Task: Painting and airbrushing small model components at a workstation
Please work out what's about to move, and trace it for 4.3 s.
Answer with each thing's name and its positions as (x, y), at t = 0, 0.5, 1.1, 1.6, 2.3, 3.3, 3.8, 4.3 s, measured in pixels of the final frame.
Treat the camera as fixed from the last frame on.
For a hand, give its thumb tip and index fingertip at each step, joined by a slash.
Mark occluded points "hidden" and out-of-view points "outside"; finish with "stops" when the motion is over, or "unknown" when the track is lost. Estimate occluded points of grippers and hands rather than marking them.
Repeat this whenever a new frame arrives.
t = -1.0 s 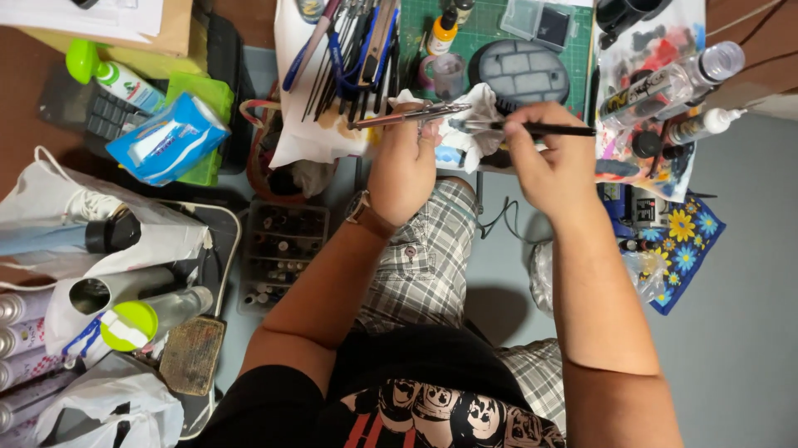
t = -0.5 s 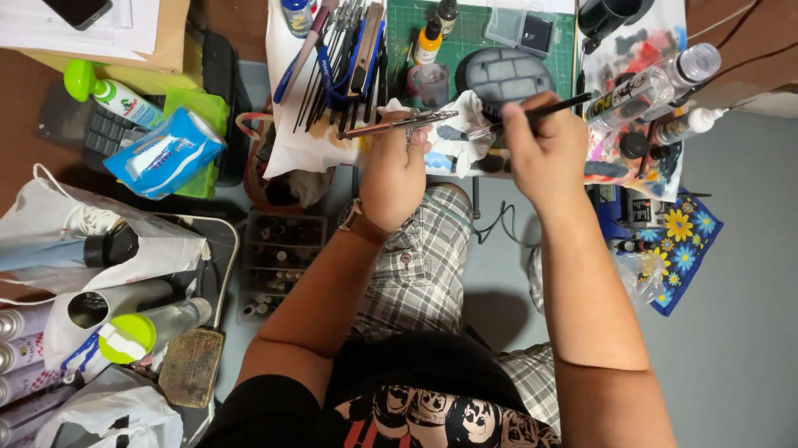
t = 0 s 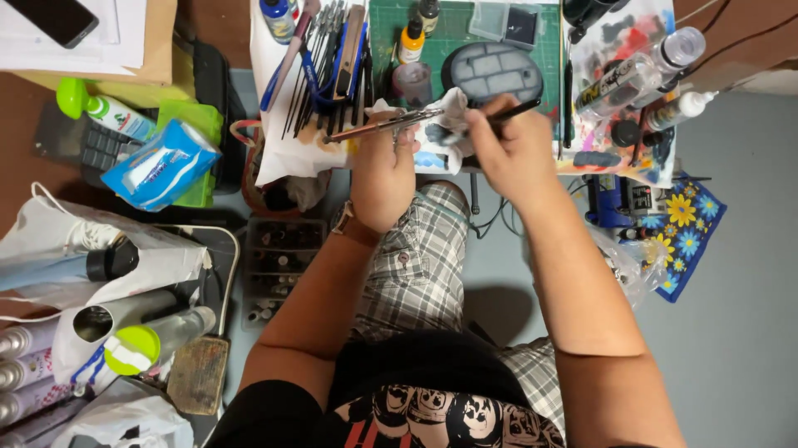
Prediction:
silver airbrush with paint cup: (389, 122) (388, 122) (386, 124) (388, 122) (386, 122) (384, 116) (375, 131) (374, 155)
black-handled paintbrush: (496, 118) (501, 114) (502, 96) (492, 104) (489, 105) (525, 111) (562, 153) (519, 90)
left hand: (404, 127)/(407, 118) (401, 127)/(409, 118) (402, 134)/(408, 116) (402, 132)/(409, 119) (405, 132)/(410, 119) (397, 121)/(402, 114) (388, 133)/(392, 121) (399, 162)/(395, 167)
right hand: (473, 110)/(476, 123) (480, 110)/(484, 124) (474, 95)/(478, 114) (477, 102)/(481, 111) (470, 102)/(473, 118) (515, 98)/(508, 113) (548, 158)/(538, 142) (496, 118)/(501, 106)

